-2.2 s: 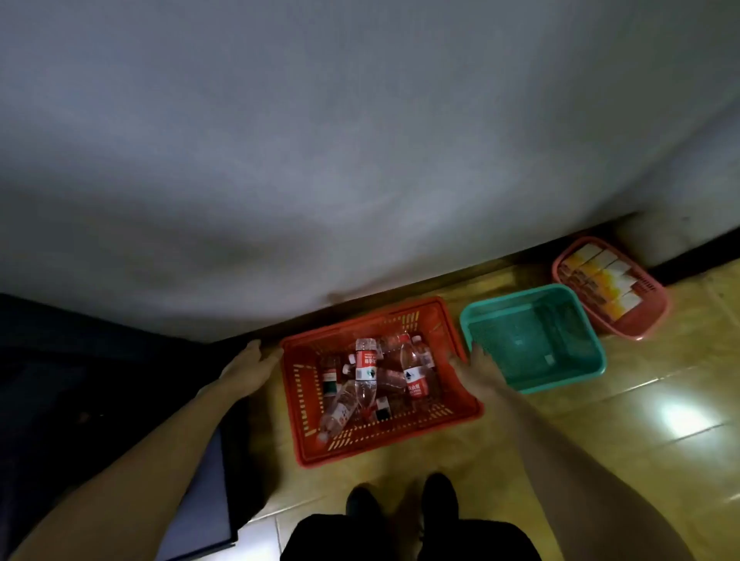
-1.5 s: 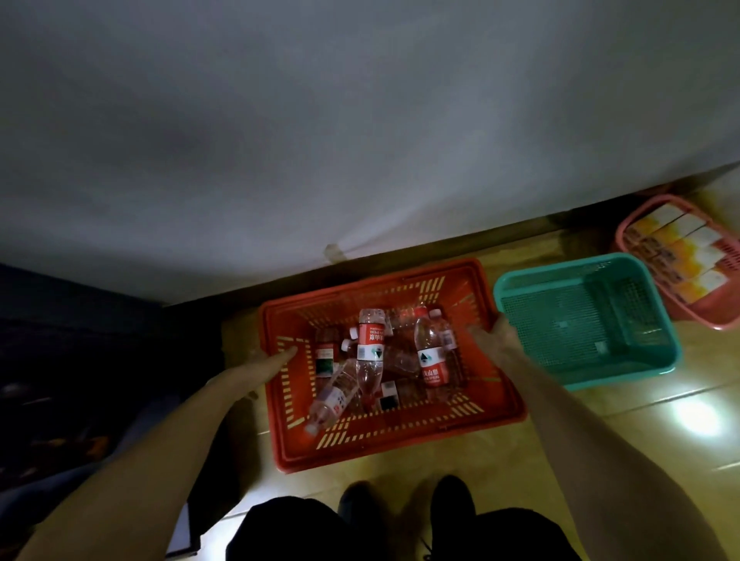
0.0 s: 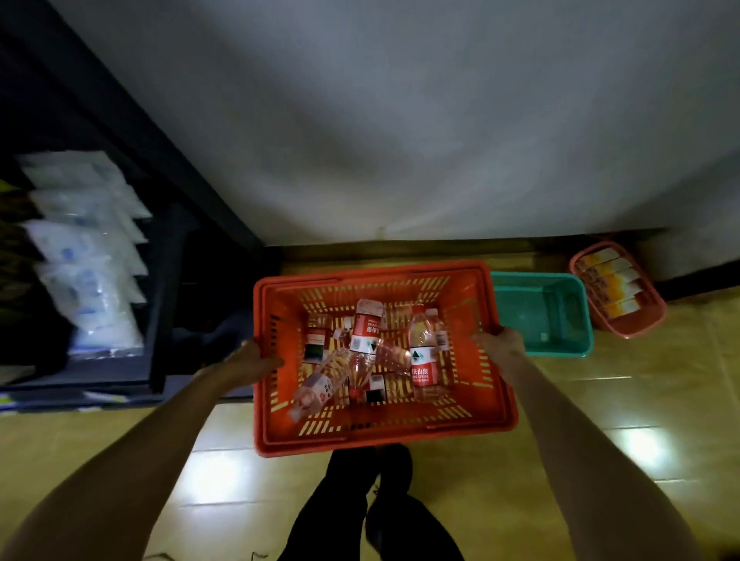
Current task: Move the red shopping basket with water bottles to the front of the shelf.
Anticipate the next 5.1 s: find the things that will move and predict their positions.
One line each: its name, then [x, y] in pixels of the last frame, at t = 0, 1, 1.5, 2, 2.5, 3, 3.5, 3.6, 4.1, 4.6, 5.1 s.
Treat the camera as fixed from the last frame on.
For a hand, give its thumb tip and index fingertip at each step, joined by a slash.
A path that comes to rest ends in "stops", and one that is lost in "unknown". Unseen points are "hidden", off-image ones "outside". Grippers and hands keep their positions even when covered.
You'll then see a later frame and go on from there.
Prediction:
red shopping basket: [383, 359] outside outside outside outside outside outside outside outside outside outside
red-capped water bottle: [423, 354] [242, 520] outside outside outside outside outside outside outside outside outside
red-capped water bottle: [364, 344] [186, 535] outside outside outside outside outside outside outside outside outside
red-capped water bottle: [376, 389] outside outside outside outside outside outside outside outside outside outside
white-capped water bottle: [318, 387] outside outside outside outside outside outside outside outside outside outside

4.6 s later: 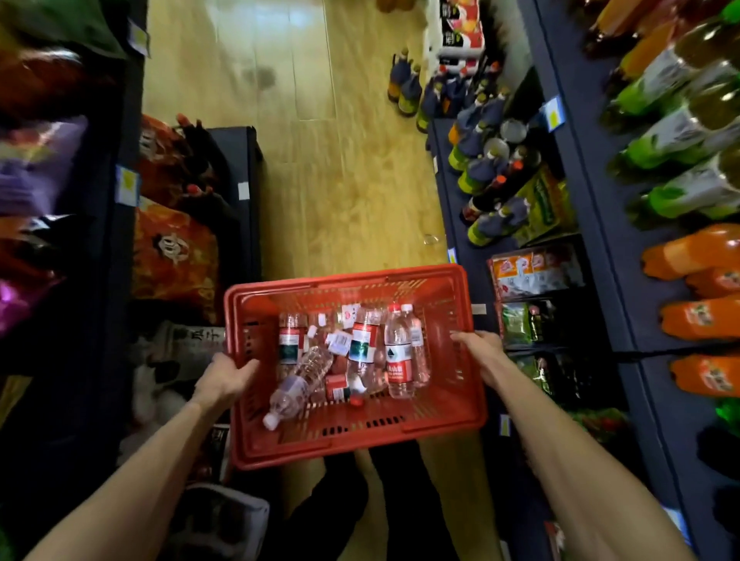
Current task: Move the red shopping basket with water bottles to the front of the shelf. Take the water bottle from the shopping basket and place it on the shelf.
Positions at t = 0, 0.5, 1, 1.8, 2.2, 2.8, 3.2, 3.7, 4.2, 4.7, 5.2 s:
red shopping basket: [354, 364] [356, 262] [359, 216] [360, 190] [362, 189] [364, 158] [364, 147] stops
red-capped water bottle: [399, 353] [388, 279] [387, 242] [389, 224] [390, 225] [388, 198] stops
red-capped water bottle: [362, 353] [367, 279] [368, 238] [365, 213] [354, 210] [351, 182] [348, 176] [348, 176] [350, 194] [347, 188] [354, 180]
red-capped water bottle: [339, 387] [344, 312] [346, 267] [350, 243] [356, 244] [355, 217] [354, 212] stops
white-capped water bottle: [298, 386] [309, 309] [317, 258] [325, 228] [323, 230] [324, 204] [321, 198] stops
left hand: [259, 356]/[234, 367] [276, 278]/[259, 293] [294, 225]/[279, 234] [304, 194]/[292, 200] [305, 211]/[289, 219] [297, 177]/[288, 180] [300, 166]/[286, 164] [342, 179]/[332, 168] [344, 187]/[371, 175] [341, 187]/[346, 178] [362, 187]/[353, 193]
right hand: [450, 341]/[451, 338] [426, 256]/[430, 256] [424, 225]/[430, 229] [426, 204]/[430, 206] [422, 208]/[433, 209] [425, 180]/[427, 185] [413, 177]/[434, 174] [380, 189]/[404, 190] [372, 203]/[401, 195] [379, 207]/[400, 196] [374, 203]/[399, 201]

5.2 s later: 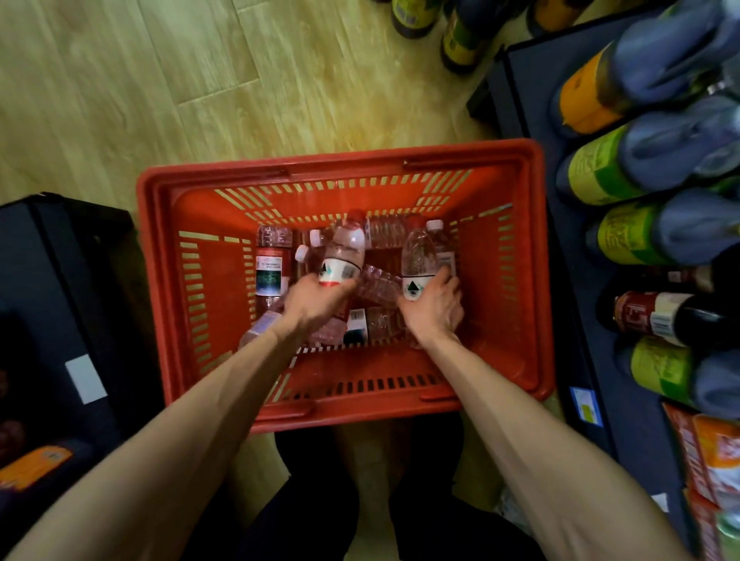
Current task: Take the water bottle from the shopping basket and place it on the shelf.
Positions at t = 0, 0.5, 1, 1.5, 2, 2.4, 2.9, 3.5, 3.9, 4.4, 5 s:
red-capped water bottle: [419, 273] [428, 295] outside hidden hidden hidden hidden hidden hidden hidden hidden
red-capped water bottle: [340, 266] [330, 306] hidden hidden hidden hidden hidden hidden hidden hidden hidden
left hand: [361, 282]/[343, 297] [359, 327]/[344, 306] unknown
right hand: [393, 292]/[444, 272] [405, 312]/[443, 288] [739, 351]/outside unknown

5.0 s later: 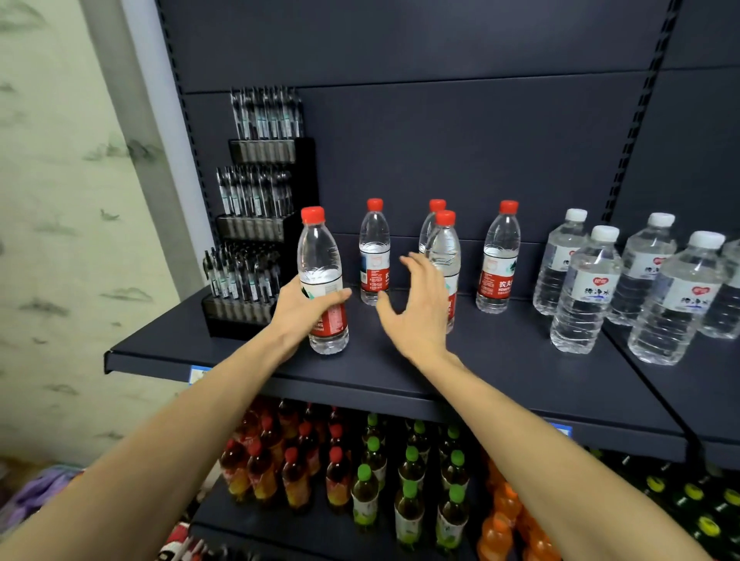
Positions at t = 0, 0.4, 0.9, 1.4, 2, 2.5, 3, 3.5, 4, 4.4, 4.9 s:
red-capped water bottle: [321, 281] [279, 286] [340, 281] [369, 274] stops
left hand: [349, 295]/[335, 279] [298, 276]/[299, 278] [186, 294]/[199, 295] [199, 315]/[205, 325] [185, 330]/[187, 339] [154, 402]/[147, 398] outside outside outside outside outside
right hand: [383, 291]/[407, 259] [267, 320]/[284, 293] [326, 310]/[346, 288] [356, 301]/[374, 279] [355, 282]/[391, 261] [220, 381]/[235, 344] outside outside outside outside outside

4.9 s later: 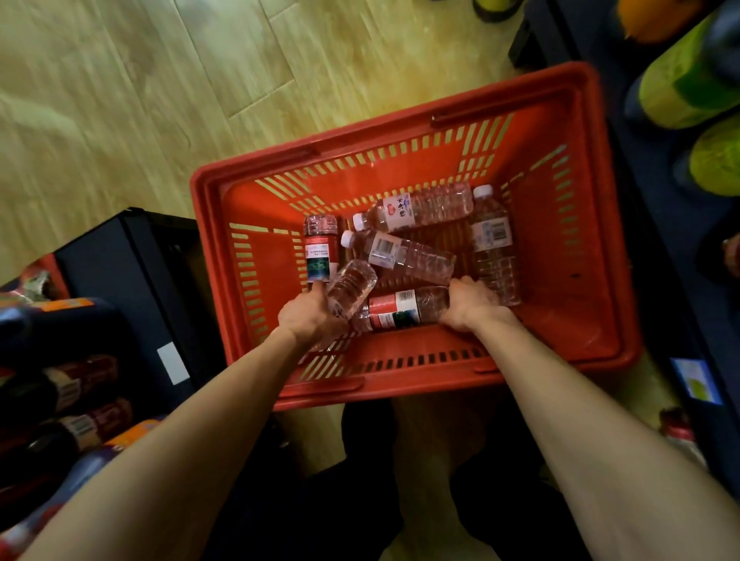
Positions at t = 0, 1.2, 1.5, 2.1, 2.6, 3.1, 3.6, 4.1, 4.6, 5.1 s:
red-capped water bottle: [401, 309] [373, 262] [377, 257] [464, 248] hidden hidden hidden hidden hidden hidden
white-capped water bottle: [341, 301] [329, 262] [340, 273] [304, 265] hidden hidden hidden hidden hidden hidden
left hand: [346, 321]/[323, 293] [349, 266]/[320, 251] [352, 265]/[321, 258] [338, 261]/[295, 226] unknown
right hand: [440, 314]/[452, 288] [373, 294]/[401, 263] [377, 284]/[402, 267] [436, 288]/[486, 247] unknown

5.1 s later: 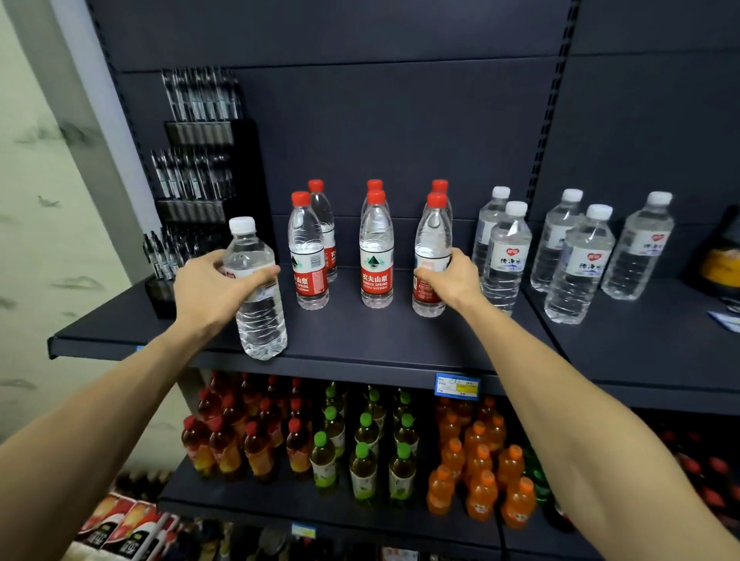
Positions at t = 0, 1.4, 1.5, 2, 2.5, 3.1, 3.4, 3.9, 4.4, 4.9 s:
white-capped water bottle: [254, 289] [488, 309] [512, 296] [657, 308] [689, 289] [665, 273] [672, 269] [670, 268] [672, 269] [686, 269]
left hand: [278, 265]/[252, 259] [475, 232]/[444, 241] [474, 237]/[461, 255] [499, 286]/[487, 289] [508, 308]/[498, 299] [496, 310]/[490, 300] [497, 306]/[493, 295] [492, 312]/[486, 300] [493, 308]/[482, 293] [491, 308]/[479, 293]
right hand: [417, 272]/[438, 257] [475, 365]/[477, 337] [506, 351]/[507, 328] [638, 354]/[645, 341] [660, 322]/[686, 310] [640, 297]/[678, 285] [653, 296]/[676, 283] [651, 296]/[674, 281] [652, 295]/[671, 279] [672, 288]/[736, 261]

